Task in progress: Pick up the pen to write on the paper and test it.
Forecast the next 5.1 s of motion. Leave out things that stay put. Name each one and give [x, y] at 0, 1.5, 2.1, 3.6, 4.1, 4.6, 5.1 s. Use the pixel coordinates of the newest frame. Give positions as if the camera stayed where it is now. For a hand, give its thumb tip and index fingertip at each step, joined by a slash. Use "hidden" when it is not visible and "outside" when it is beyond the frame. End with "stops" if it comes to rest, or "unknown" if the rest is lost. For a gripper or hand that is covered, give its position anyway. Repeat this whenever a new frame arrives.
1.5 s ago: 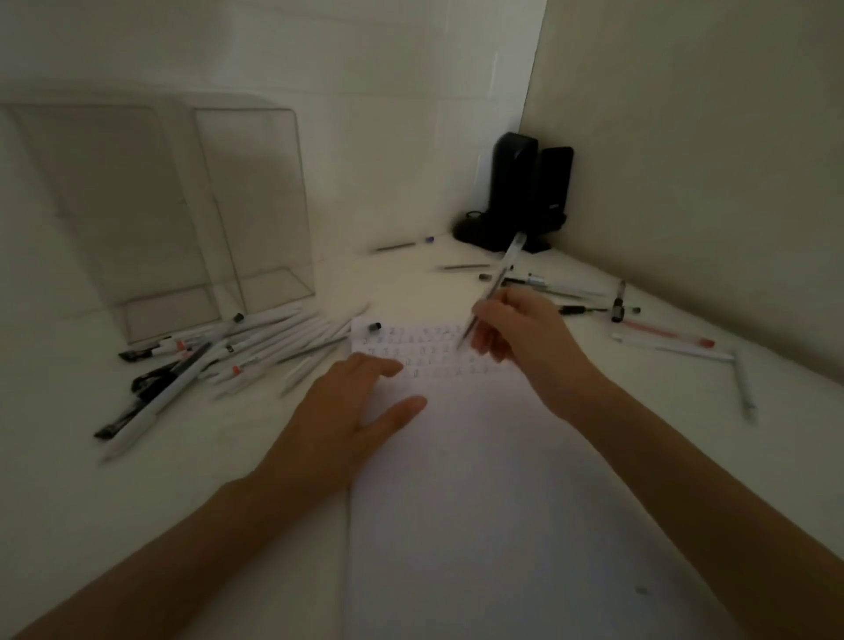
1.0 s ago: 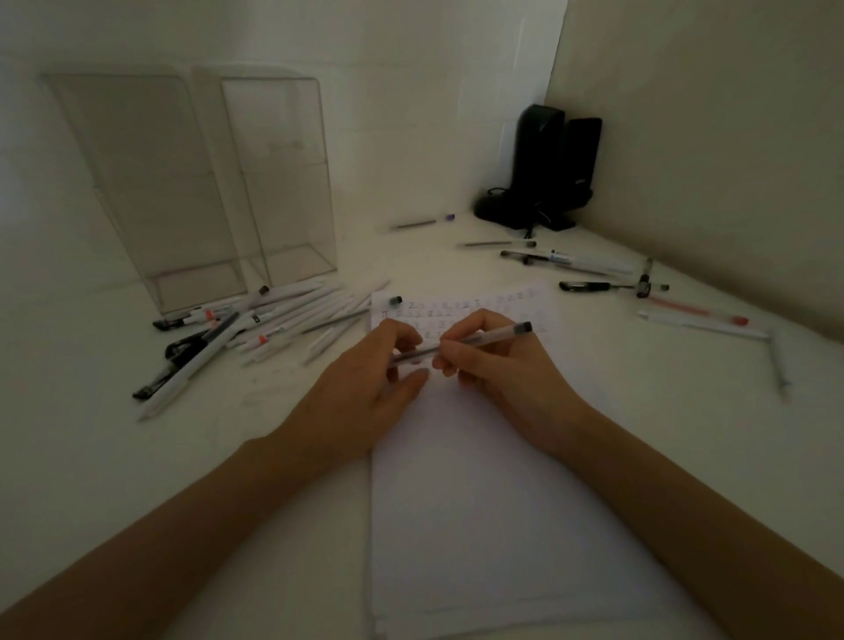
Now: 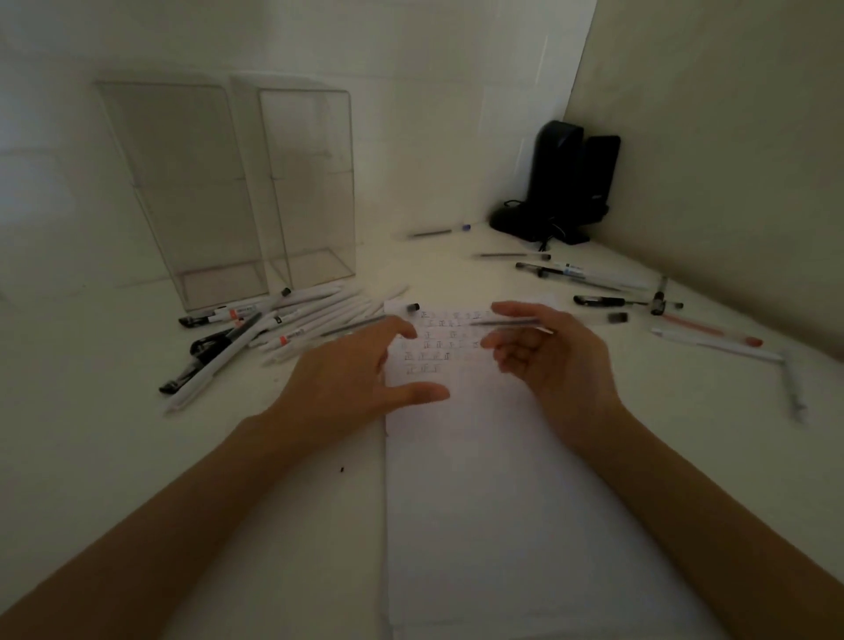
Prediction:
clear pen with black end: [547, 319] [512, 319] [506, 321] [416, 278] [342, 298] [327, 316] [327, 316]
clear pen with black grip: [625, 302] [625, 302] [625, 302] [625, 302] [625, 302] [616, 303] [485, 347]
left hand: [449, 392]/[420, 335] [440, 408]/[437, 364] [443, 395]/[439, 346] [374, 299]/[370, 304] [380, 323]/[369, 320] [475, 382]/[468, 368] [478, 348]/[463, 341]
right hand: [526, 311]/[494, 317] [461, 341]/[478, 345] [462, 340]/[484, 345] [438, 302]/[422, 304] [520, 286]/[515, 294] [607, 297]/[596, 288] [472, 347]/[465, 336]

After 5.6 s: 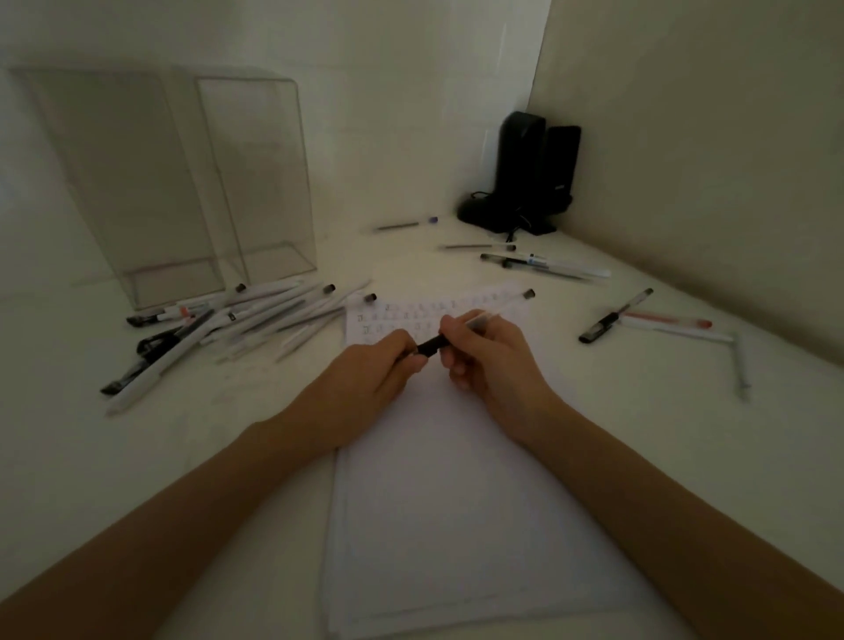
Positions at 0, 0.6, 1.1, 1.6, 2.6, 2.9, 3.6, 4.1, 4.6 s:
clear pen with black grip: [467, 329] [507, 313] [483, 292] [474, 293] [469, 286] [496, 290] [448, 306] [277, 285] [290, 298]
left hand: [422, 351]/[416, 366] [364, 311]/[361, 321] [424, 363]/[392, 321] [425, 361]/[396, 321] [419, 357]/[387, 326] [375, 331]/[375, 330] [395, 335]/[399, 328] [249, 289]/[250, 272] [443, 421]/[456, 371]
right hand: [442, 319]/[448, 339] [461, 306]/[449, 316] [439, 317]/[451, 327] [434, 319]/[452, 325] [433, 320]/[453, 325] [436, 283]/[440, 297] [414, 296]/[428, 322] [519, 270]/[517, 288] [608, 319]/[627, 312]

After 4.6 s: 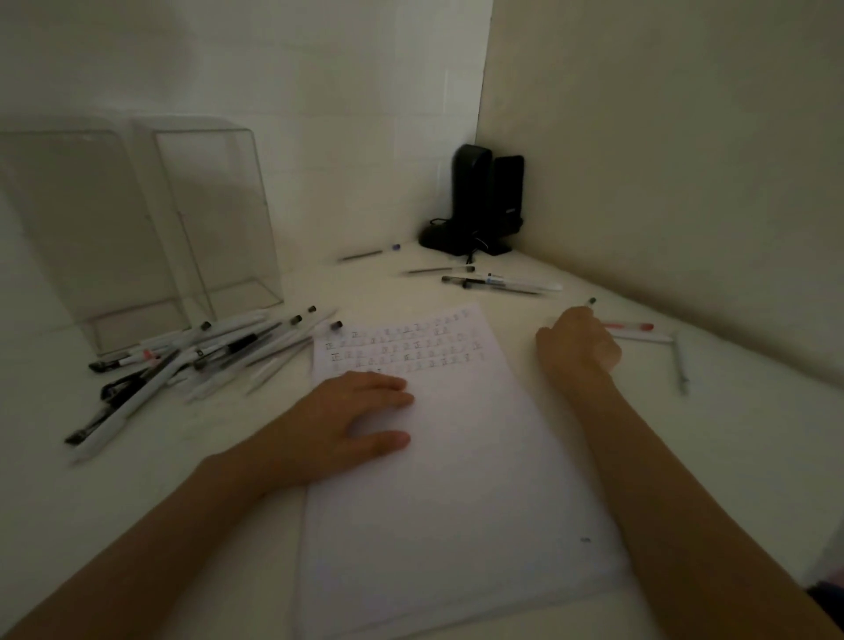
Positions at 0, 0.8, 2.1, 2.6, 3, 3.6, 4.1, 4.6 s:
labelled pen with black grip: [575, 322] [406, 336] [454, 324] [457, 322] [454, 324] [466, 322] [461, 320] [433, 330]
left hand: [407, 438]/[421, 390] [366, 360]/[371, 360] [396, 391]/[371, 357] [395, 392]/[370, 356] [394, 392]/[370, 357] [372, 364]/[372, 346] [374, 357]/[373, 354] [373, 365]/[375, 363]
right hand: [560, 329]/[578, 322] [384, 329]/[389, 338] [406, 349]/[420, 352] [408, 348]/[425, 352] [406, 350]/[423, 354] [404, 306]/[405, 320] [417, 297]/[418, 333] [386, 309]/[405, 343]

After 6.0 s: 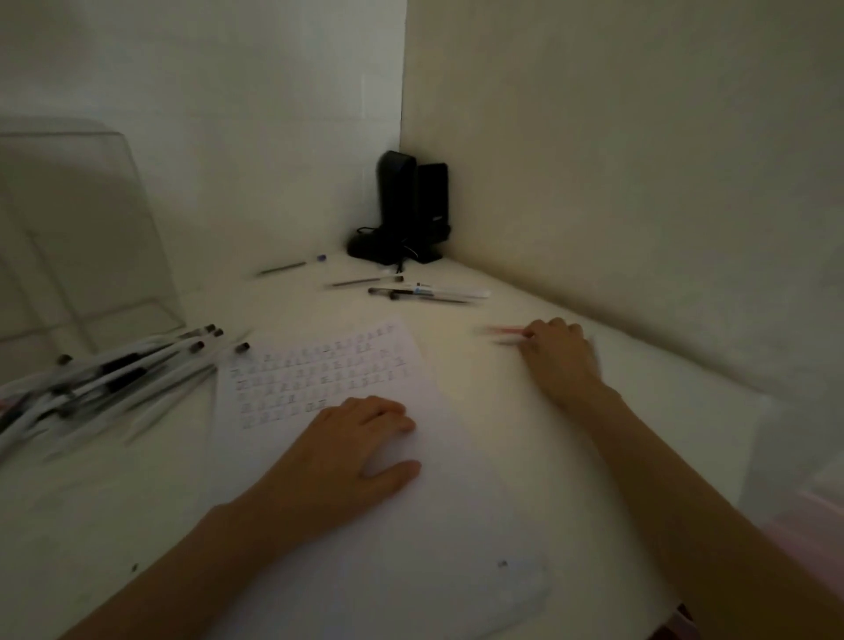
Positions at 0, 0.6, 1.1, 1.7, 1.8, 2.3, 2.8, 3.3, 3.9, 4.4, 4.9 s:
white pen with orange mark: [534, 343] [362, 366] [380, 346] [370, 357] [369, 359] [371, 353] [370, 355] [365, 364] [279, 417] [122, 369] [107, 376]
red gel pen: [517, 331] [517, 331] [517, 331] [517, 331] [517, 331] [517, 331] [517, 331] [517, 331] [517, 331] [530, 331] [463, 322]
left hand: [418, 463]/[422, 415] [275, 407]/[282, 404] [298, 457]/[303, 414] [311, 466]/[333, 408] [311, 466]/[334, 409] [309, 468]/[334, 408] [312, 471]/[335, 409] [304, 456]/[324, 408] [316, 490]/[332, 438] [148, 386]/[159, 363] [245, 393]/[250, 378]
right hand: [528, 339]/[529, 334] [315, 367]/[364, 382] [387, 300]/[359, 334] [340, 374]/[354, 379] [338, 374]/[354, 377] [343, 372]/[356, 374] [338, 375]/[354, 378] [321, 354]/[342, 369] [304, 370]/[299, 348] [486, 348]/[485, 318] [431, 304]/[427, 298]

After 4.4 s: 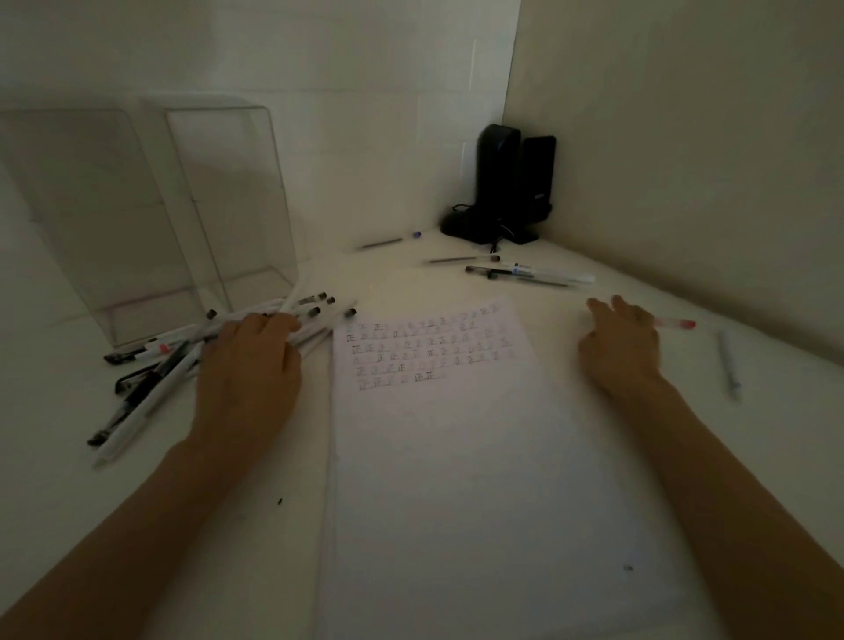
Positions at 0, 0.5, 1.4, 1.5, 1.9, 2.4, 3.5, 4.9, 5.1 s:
red gel pen: [653, 321] [586, 305] [464, 359] [465, 359] [523, 314] [506, 326] [523, 320] [496, 323] [501, 321]
left hand: [281, 344]/[288, 325] [370, 358]/[367, 345] [408, 378]/[402, 386] [423, 378]/[400, 393] [420, 384]/[396, 343] [451, 436]/[458, 388] [431, 394]/[442, 360] [396, 365]/[398, 341] [411, 370]/[402, 355]
right hand: [594, 336]/[593, 304] [546, 285]/[539, 279] [411, 362]/[423, 367] [414, 367]/[424, 372] [477, 303]/[472, 319] [459, 343]/[477, 347] [466, 313]/[486, 336] [449, 324]/[472, 352] [457, 321]/[478, 348]

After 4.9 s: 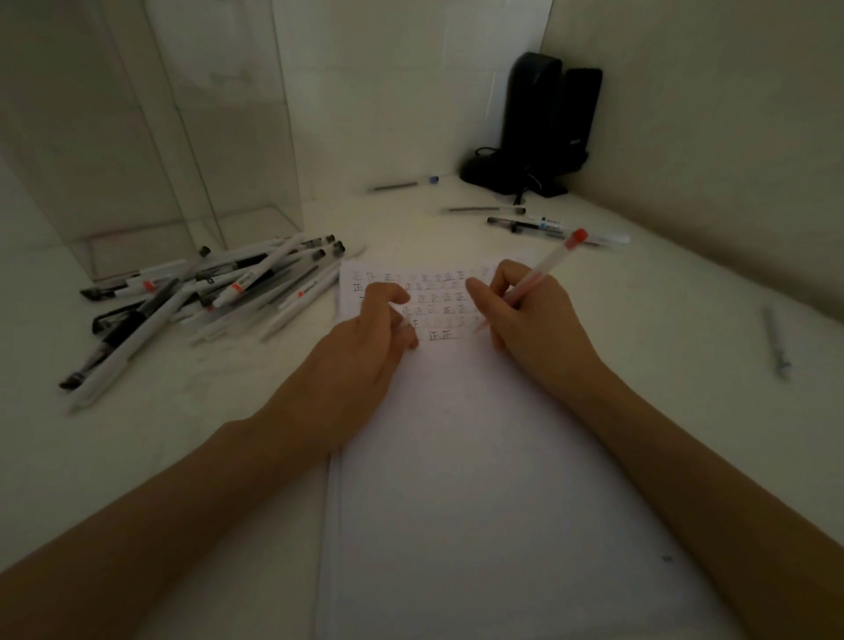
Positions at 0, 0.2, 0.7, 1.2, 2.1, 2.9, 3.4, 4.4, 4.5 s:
red gel pen: [531, 278] [538, 276] [509, 299] [507, 316] outside hidden hidden hidden hidden
white retractable pen: [775, 342] [775, 342] [775, 342] [775, 342] [775, 342] [777, 336] [657, 246] [480, 298] [478, 294]
left hand: [412, 320]/[415, 293] [429, 327]/[419, 309] [443, 345]/[422, 335] [458, 358]/[437, 358] outside [663, 411]/[656, 396] [531, 358]/[539, 356] [439, 372]/[454, 365] [439, 373]/[453, 366]
right hand: [473, 278]/[497, 311] [482, 275]/[505, 307] [444, 273]/[453, 314] [464, 295]/[467, 333] outside [821, 354]/[816, 374] [685, 270]/[691, 280] [455, 324]/[464, 273] [455, 327]/[471, 261]

